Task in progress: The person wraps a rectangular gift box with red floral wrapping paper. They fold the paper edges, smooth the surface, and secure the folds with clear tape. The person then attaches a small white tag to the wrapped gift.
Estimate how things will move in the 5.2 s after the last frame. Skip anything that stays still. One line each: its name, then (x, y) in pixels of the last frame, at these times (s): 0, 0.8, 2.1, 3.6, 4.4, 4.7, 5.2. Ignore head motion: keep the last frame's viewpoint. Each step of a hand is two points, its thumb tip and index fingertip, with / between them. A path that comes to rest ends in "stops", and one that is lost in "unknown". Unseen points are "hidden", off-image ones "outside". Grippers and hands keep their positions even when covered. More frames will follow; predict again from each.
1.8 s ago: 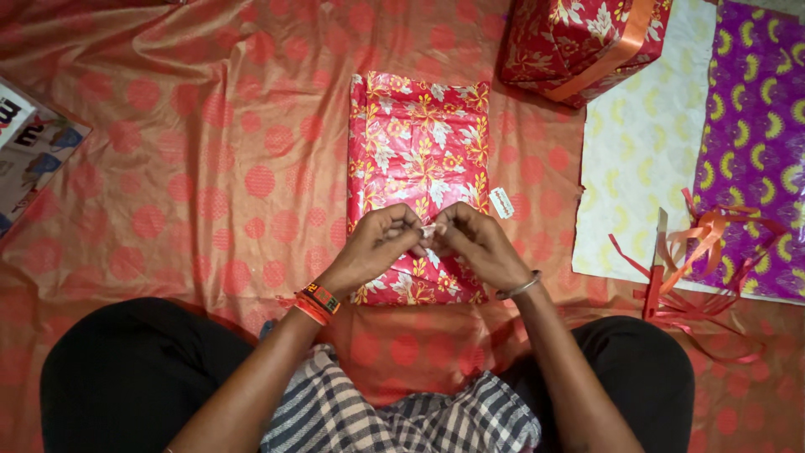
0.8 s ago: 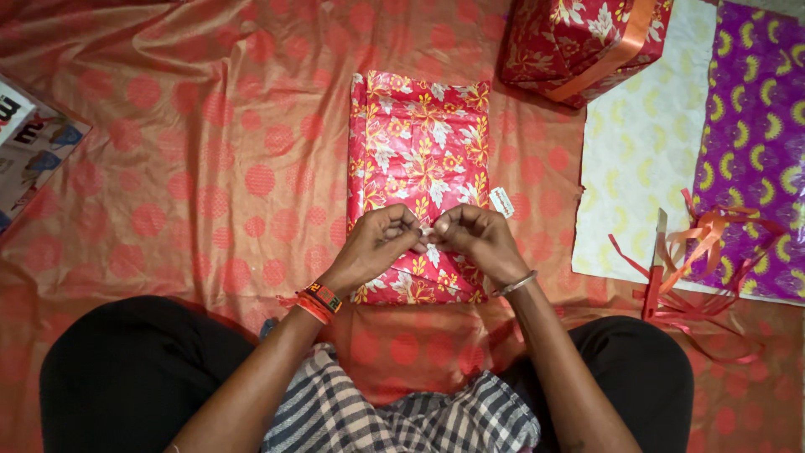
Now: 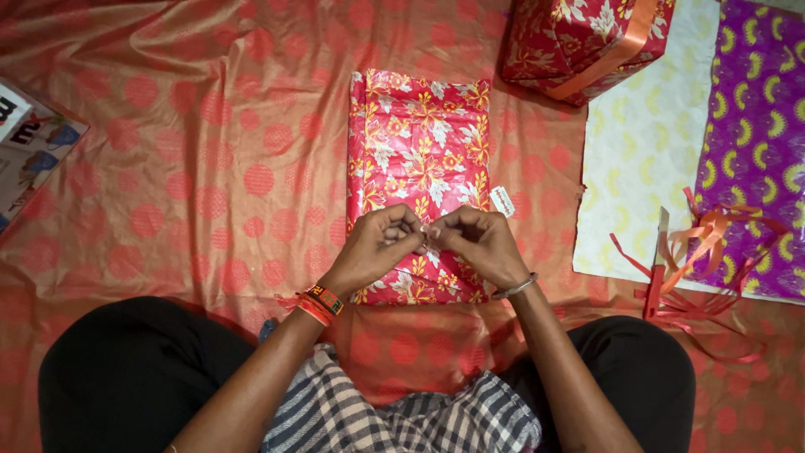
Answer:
left hand: (422, 237)/(420, 235) (423, 235)/(421, 229) (412, 230)/(417, 235) (414, 230)/(415, 234) (425, 233)/(435, 206) (420, 231)/(428, 221) (411, 216)/(423, 213)
right hand: (439, 232)/(434, 228) (441, 232)/(438, 229) (444, 221)/(439, 220) (443, 232)/(435, 237) (457, 223)/(445, 228) (447, 224)/(435, 231) (445, 225)/(444, 213)

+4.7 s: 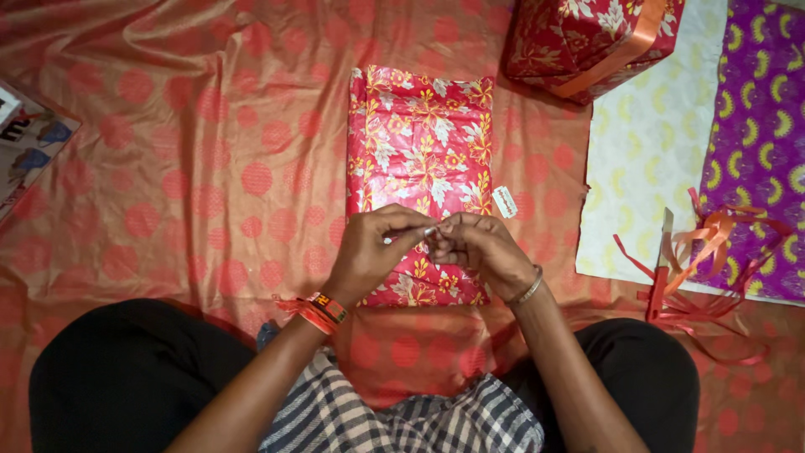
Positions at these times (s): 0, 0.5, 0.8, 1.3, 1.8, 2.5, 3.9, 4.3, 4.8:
left hand: (422, 233)/(431, 222) (414, 217)/(425, 214) (417, 221)/(429, 213) (416, 221)/(429, 213) (420, 225)/(425, 219) (416, 224)/(421, 220) (420, 227)/(420, 219) (427, 240)/(423, 233) (437, 240)/(417, 236)
right hand: (450, 225)/(438, 232) (448, 226)/(448, 214) (437, 227)/(434, 219) (445, 222)/(437, 220) (443, 225)/(434, 224) (439, 228)/(440, 222) (461, 215)/(452, 216) (443, 227)/(436, 224) (448, 220)/(442, 222)

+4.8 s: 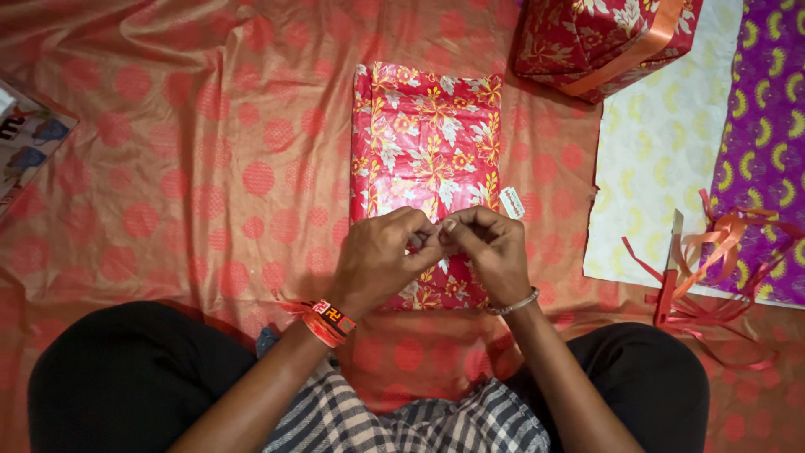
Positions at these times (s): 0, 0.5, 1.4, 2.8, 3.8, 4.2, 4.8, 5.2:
left hand: (442, 244)/(423, 240) (434, 231)/(433, 219) (422, 223)/(424, 219) (361, 226)/(351, 200) (369, 259)/(363, 255) (402, 271)/(371, 218) (332, 215)/(340, 166) (365, 249)/(367, 195)
right hand: (453, 223)/(447, 225) (467, 209)/(463, 206) (454, 224)/(436, 210) (487, 206)/(483, 205) (412, 273)/(428, 226) (428, 273)/(474, 227) (391, 286)/(408, 232) (397, 290)/(402, 231)

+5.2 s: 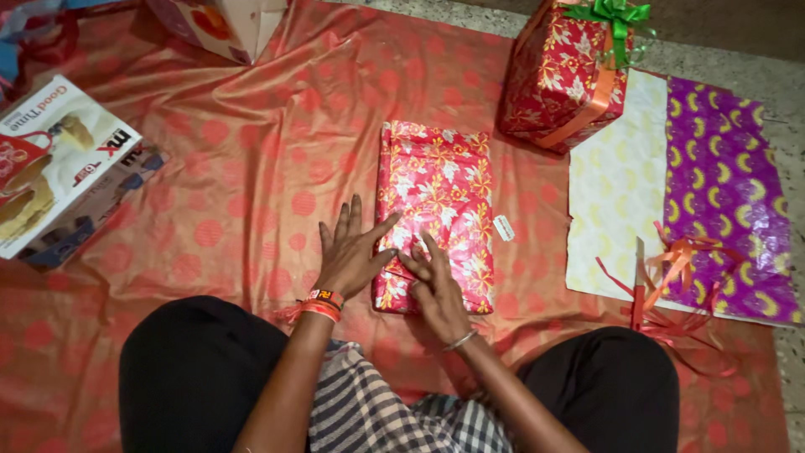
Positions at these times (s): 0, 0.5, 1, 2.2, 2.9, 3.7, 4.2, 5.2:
left hand: (395, 253)/(397, 210) (396, 268)/(394, 200) (395, 270)/(393, 200) (393, 266)/(387, 217) (393, 264)/(379, 212) (386, 258)/(375, 213) (389, 263)/(367, 213) (387, 249)/(383, 243)
right hand: (421, 285)/(426, 235) (417, 246)/(407, 235) (400, 233)/(402, 229) (391, 225)/(414, 206) (395, 232)/(406, 209) (413, 288)/(412, 254) (466, 290)/(468, 269) (484, 259)/(480, 251)

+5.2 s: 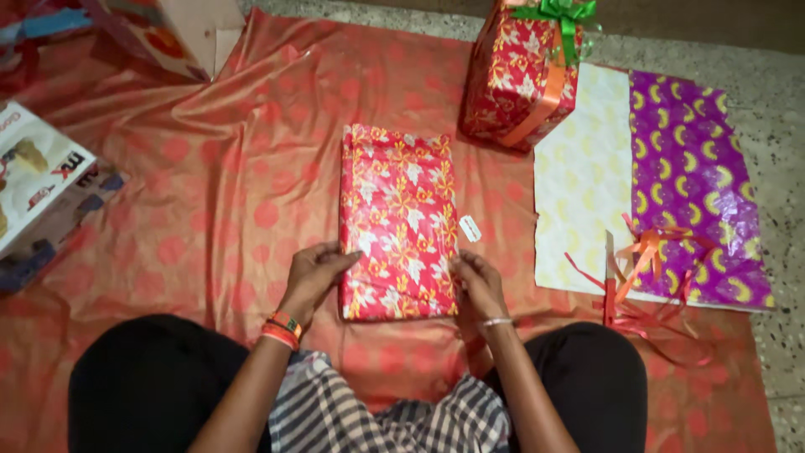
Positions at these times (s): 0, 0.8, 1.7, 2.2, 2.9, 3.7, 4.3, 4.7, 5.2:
flat gift box in red floral wrapping paper: (399, 223) (421, 198) (444, 298) (437, 284) (453, 311) (453, 307) (440, 308) (446, 296) (448, 295)
left hand: (354, 254)/(351, 249) (362, 258)/(356, 227) (395, 309)/(390, 258) (441, 415)/(430, 397) (449, 344)/(441, 315) (447, 339)/(456, 311) (433, 381)/(431, 374) (459, 328)/(434, 324) (499, 356)/(466, 323)
right hand: (455, 261)/(452, 253) (467, 263)/(485, 236) (492, 310)/(512, 277) (492, 306)/(506, 281) (487, 306)/(501, 279) (487, 302)/(500, 279) (490, 308)/(506, 277) (489, 307)/(505, 281) (503, 335)/(567, 290)

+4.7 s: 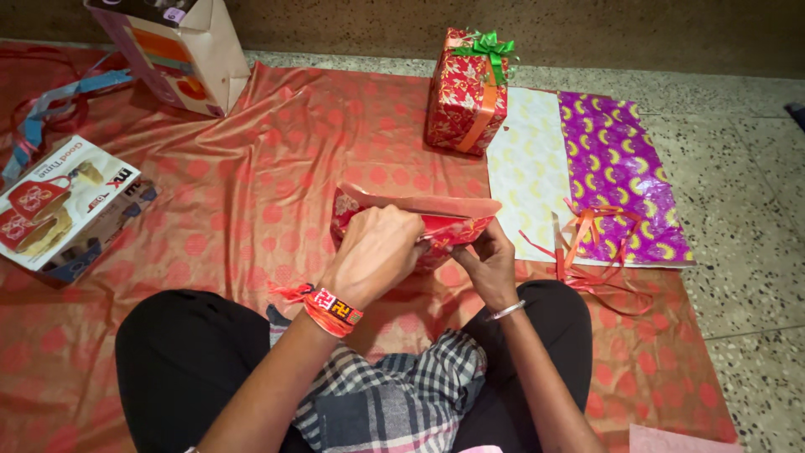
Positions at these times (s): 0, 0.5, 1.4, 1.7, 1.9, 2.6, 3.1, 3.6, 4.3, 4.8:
left hand: (421, 242)/(403, 241) (451, 260)/(425, 237) (448, 254)/(428, 193) (446, 235)/(434, 190) (457, 199)/(438, 183) (440, 174)/(435, 152) (449, 249)/(464, 197) (442, 236)/(433, 183) (438, 229)/(450, 222) (453, 206)/(439, 184)
right hand: (448, 245)/(458, 221) (456, 254)/(497, 214) (451, 249)/(466, 214) (453, 239)/(462, 208) (452, 251)/(456, 223) (450, 254)/(456, 225) (457, 245)/(463, 208) stops

